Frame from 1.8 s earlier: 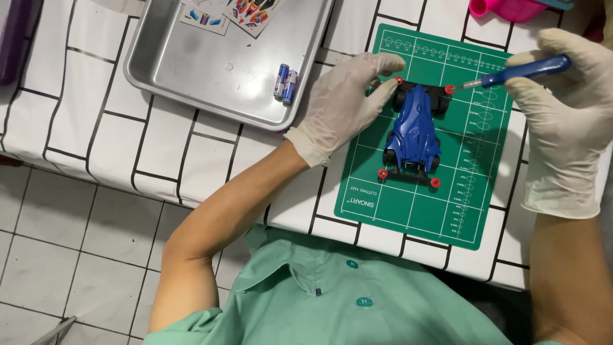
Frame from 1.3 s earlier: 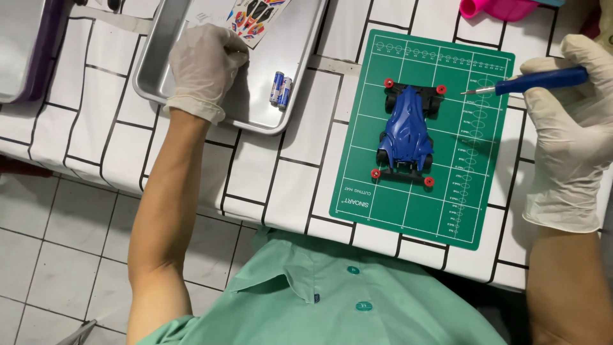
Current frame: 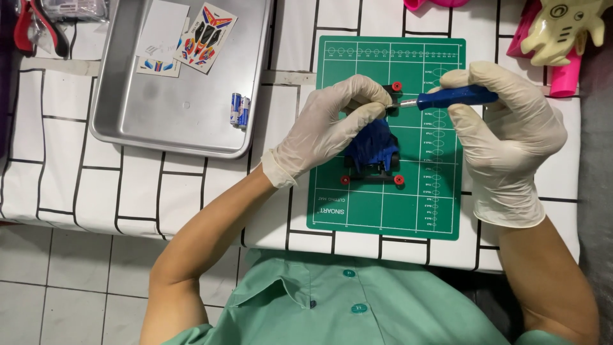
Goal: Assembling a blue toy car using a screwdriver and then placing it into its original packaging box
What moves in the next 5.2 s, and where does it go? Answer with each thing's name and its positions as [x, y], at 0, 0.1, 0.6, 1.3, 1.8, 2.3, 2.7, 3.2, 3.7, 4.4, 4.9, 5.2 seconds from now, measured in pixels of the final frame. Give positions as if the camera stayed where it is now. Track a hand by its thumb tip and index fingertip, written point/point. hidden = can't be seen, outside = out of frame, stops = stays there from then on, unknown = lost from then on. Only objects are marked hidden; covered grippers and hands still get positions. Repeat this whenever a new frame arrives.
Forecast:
blue-handled screwdriver: [443, 98] [442, 97] [448, 93] [435, 107] [433, 94] [419, 58] [415, 62] [414, 64] [409, 66] [406, 68] stops
left hand: [381, 107]/[390, 105] [380, 106]/[389, 104] [383, 108]/[391, 103] [378, 108]/[384, 103] [374, 109]/[377, 87] [374, 131]/[375, 99] [378, 138]/[374, 108] stops
right hand: [452, 98]/[468, 70] [450, 100]/[472, 67] [457, 95]/[484, 60] [434, 109]/[458, 83] [440, 97]/[482, 55] [428, 51]/[434, 13] [420, 53]/[425, 19] [419, 58]/[422, 26] [413, 62]/[414, 31] [425, 63]/[410, 32] [418, 55]/[420, 29] [415, 57]/[414, 40]

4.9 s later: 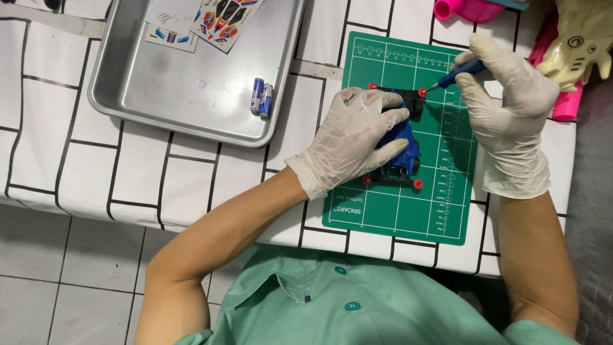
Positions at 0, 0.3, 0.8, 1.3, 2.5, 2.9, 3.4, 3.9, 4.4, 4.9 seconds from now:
blue-handled screwdriver: [453, 77] [450, 79] [451, 81] [449, 82] [495, 79] [515, 98] [474, 130] [469, 129] [471, 132] [464, 134]
right hand: [460, 65]/[475, 40] [459, 66]/[468, 49] [468, 70]/[472, 50] [463, 78]/[470, 53] [503, 68]/[519, 52] [537, 92]/[561, 72] [497, 136]/[509, 112] [494, 131]/[508, 110] [489, 141]/[506, 113] [463, 139]/[507, 105]

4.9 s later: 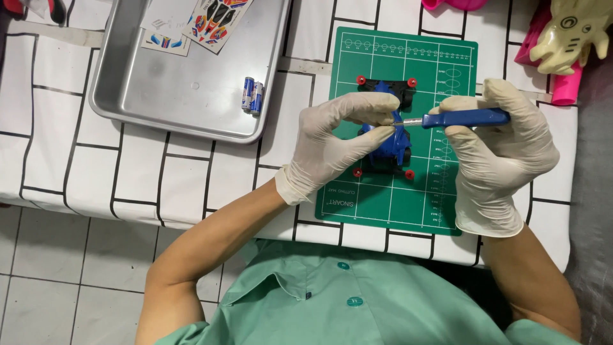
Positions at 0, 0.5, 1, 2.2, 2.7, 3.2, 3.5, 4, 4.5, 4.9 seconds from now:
blue-handled screwdriver: [451, 119] [462, 125] [449, 171] [431, 172] [431, 169] [441, 170] [442, 172] [431, 170] [439, 174] [435, 178]
blue toy car: [389, 137] [389, 137] [385, 120] stops
left hand: [395, 131]/[392, 100] [399, 143]/[396, 105] [406, 187]/[417, 152] [394, 175]/[411, 154] stops
right hand: [450, 124]/[492, 86] [458, 126]/[511, 89] [448, 168]/[475, 148] [431, 172]/[445, 149] [426, 167]/[444, 151] [423, 177]/[458, 159] [424, 182]/[459, 164] [423, 169]/[446, 141] [430, 173]/[447, 160] [424, 189]/[432, 167]

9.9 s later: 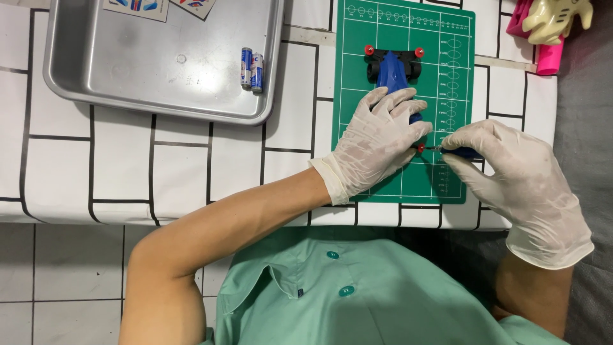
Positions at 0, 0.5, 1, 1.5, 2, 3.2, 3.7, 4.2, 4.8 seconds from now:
blue-handled screwdriver: [455, 150] [456, 151] [457, 150] [494, 131] [510, 45] [494, 58] [498, 67] stops
blue toy car: [393, 92] [393, 92] [393, 91] [395, 91] [398, 96] [402, 96] [404, 101] [410, 100] [410, 99]
left hand: [412, 142]/[425, 128] [412, 142]/[424, 128] [411, 144]/[425, 129] [403, 149]/[435, 107] [419, 110]/[377, 36] [412, 97]/[380, 28] [403, 95]/[378, 31] [445, 95]/[420, 87] [435, 89]/[423, 76]
right hand: [446, 159]/[452, 140] [446, 159]/[451, 141] [449, 156]/[454, 141] [484, 135]/[496, 128] [518, 54]/[523, 42] [496, 56]/[500, 49] [418, 118]/[425, 103] [418, 119]/[425, 98] [427, 114]/[432, 84]

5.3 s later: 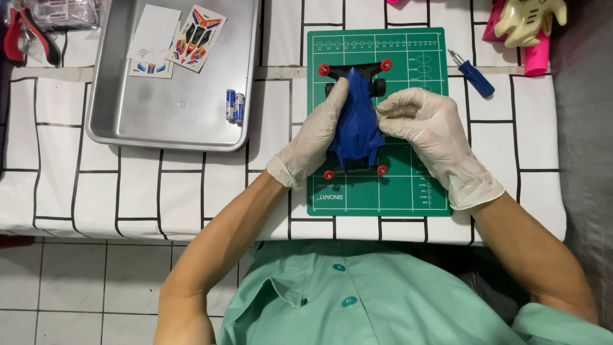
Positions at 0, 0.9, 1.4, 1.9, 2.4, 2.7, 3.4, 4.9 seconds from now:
blue toy car: [356, 119] [344, 112] [326, 100] [275, 74] [309, 65] [364, 77] [375, 88] [366, 107]
open cardboard packaging box: hidden hidden hidden [482, 14] [372, 113] [371, 120] [374, 114] [357, 122]
left hand: [365, 76]/[379, 90] [345, 83]/[354, 97] [324, 66]/[334, 83] [253, 35]/[282, 31] outside [383, 42]/[350, 13] [387, 57]/[354, 13] [261, 41]/[258, 15]
right hand: [374, 125]/[382, 105] outside unknown

